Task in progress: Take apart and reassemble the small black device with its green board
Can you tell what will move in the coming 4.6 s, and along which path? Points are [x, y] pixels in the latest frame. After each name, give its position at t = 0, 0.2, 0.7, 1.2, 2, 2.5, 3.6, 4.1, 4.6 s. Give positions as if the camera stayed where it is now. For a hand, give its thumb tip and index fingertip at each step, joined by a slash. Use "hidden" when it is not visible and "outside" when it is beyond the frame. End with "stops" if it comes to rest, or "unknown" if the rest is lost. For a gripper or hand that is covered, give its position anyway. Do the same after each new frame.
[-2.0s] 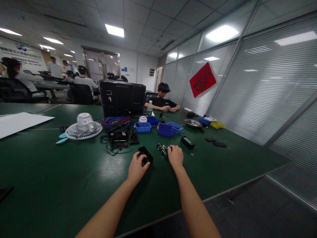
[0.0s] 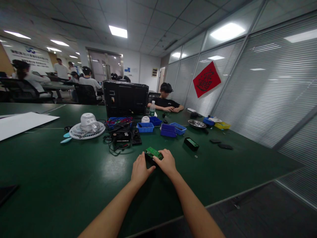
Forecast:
black plastic device case: [153, 159] [152, 158] [152, 158] [153, 158] [144, 156] [137, 158] [53, 164] [58, 164] [100, 161]
green circuit board: [154, 153] [154, 153] [153, 154] [153, 156] [144, 156] [137, 158] [47, 166] [51, 165] [97, 161]
left hand: [153, 167]/[145, 152] [153, 166]/[145, 152] [152, 166]/[145, 152] [152, 166]/[145, 153] [145, 163]/[143, 152] [138, 165]/[137, 154] [61, 163]/[39, 163] [62, 165]/[47, 163] [99, 165]/[95, 157]
right hand: [155, 157]/[157, 154] [155, 157]/[157, 153] [155, 159]/[157, 155] [155, 158]/[156, 154] [151, 157]/[147, 158] [152, 156]/[151, 158] [151, 157]/[150, 157] [147, 152]/[147, 155] [151, 151]/[150, 152]

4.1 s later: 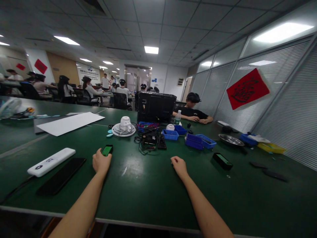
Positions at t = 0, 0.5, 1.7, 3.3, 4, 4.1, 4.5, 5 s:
black plastic device case: [107, 151] [133, 157] [172, 159] [194, 161] [200, 151] [198, 149] [179, 158] [180, 159]
green circuit board: [106, 151] [133, 155] hidden hidden [195, 159] stops
left hand: [110, 153]/[101, 149] [132, 160]/[129, 152] [162, 169]/[163, 158] stops
right hand: [172, 159]/[171, 161] [176, 158]/[175, 160] [174, 164]/[174, 156] [195, 156]/[198, 159] [198, 153]/[204, 152] [197, 152]/[203, 150] [184, 157]/[181, 157] [186, 155]/[184, 163]

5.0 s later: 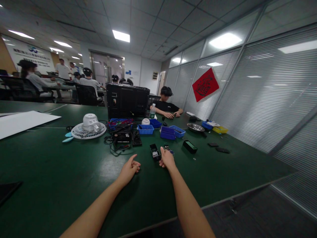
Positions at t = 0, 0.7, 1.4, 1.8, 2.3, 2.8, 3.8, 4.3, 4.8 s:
black plastic device case: [155, 153] [157, 153] [151, 158] [151, 157] [152, 158] [152, 156] stops
green circuit board: [168, 150] [168, 149] [165, 150] [161, 151] [161, 152] [155, 148] [152, 151] stops
left hand: [138, 165]/[137, 155] [156, 163]/[158, 158] [149, 166]/[150, 159] [150, 167]/[151, 161] [151, 168]/[152, 160] [153, 170]/[155, 160] [150, 166]/[152, 162] stops
right hand: [161, 147]/[159, 155] [167, 151]/[171, 153] [166, 150]/[169, 149] [160, 154]/[164, 151] [161, 153]/[164, 153] [156, 149]/[158, 147] [153, 154]/[155, 151] stops

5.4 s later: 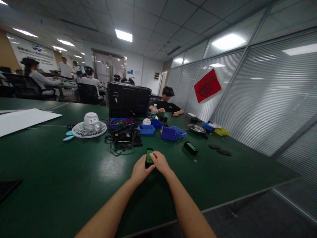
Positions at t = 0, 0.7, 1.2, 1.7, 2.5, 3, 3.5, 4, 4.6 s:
black plastic device case: [150, 157] [145, 157] [127, 159] [75, 158] [58, 158] [100, 157] [133, 159] [139, 159] [149, 153]
green circuit board: [150, 157] [145, 156] [126, 158] [75, 158] [58, 157] [100, 156] [133, 157] [139, 159] [149, 152]
left hand: [153, 166]/[149, 155] [145, 164]/[142, 154] [127, 165]/[123, 156] [79, 161]/[68, 158] [64, 159]/[56, 156] [102, 164]/[100, 156] [135, 170]/[134, 157] [133, 167]/[136, 151] [132, 167]/[133, 155]
right hand: [151, 154]/[151, 157] [154, 152]/[153, 158] [151, 158]/[153, 163] [154, 159]/[152, 163] [147, 155]/[149, 150] [138, 163]/[141, 154] [143, 158]/[143, 151] [137, 165]/[136, 154] [150, 157]/[147, 155]

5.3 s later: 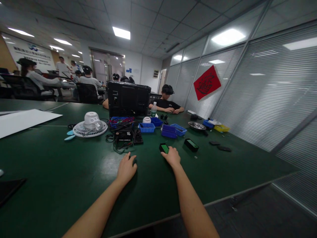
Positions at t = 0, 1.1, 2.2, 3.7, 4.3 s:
black plastic device case: [164, 149] [167, 148] [166, 142] [155, 152] [155, 152]
right hand: [162, 152]/[169, 147] [167, 150]/[171, 147] [166, 146]/[169, 138] [167, 148]/[171, 147] [169, 152]/[173, 150]

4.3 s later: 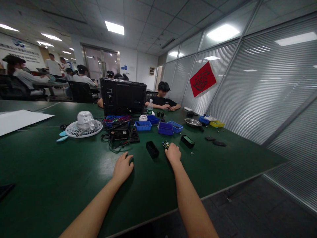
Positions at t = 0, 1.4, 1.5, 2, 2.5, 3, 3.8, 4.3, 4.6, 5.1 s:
black plastic device case: [153, 149] [153, 149] [153, 149] [153, 149] [153, 149] [150, 150] [147, 151] [142, 151] [139, 153] [115, 156]
green circuit board: [166, 145] [155, 141] [154, 142] [153, 145] [152, 146] [152, 147] [147, 151] [142, 151] [140, 152] [116, 155]
left hand: [131, 163]/[132, 156] [131, 163]/[133, 158] [132, 163]/[134, 157] [152, 167]/[151, 154] [151, 166]/[151, 155] unknown
right hand: [166, 149]/[170, 147] [154, 145]/[158, 142] [153, 145]/[156, 142] [152, 148]/[156, 145] [152, 149]/[155, 146] [151, 150]/[155, 147] [151, 147]/[150, 148] [147, 149]/[145, 155] [148, 149]/[147, 154] [149, 151]/[147, 154]

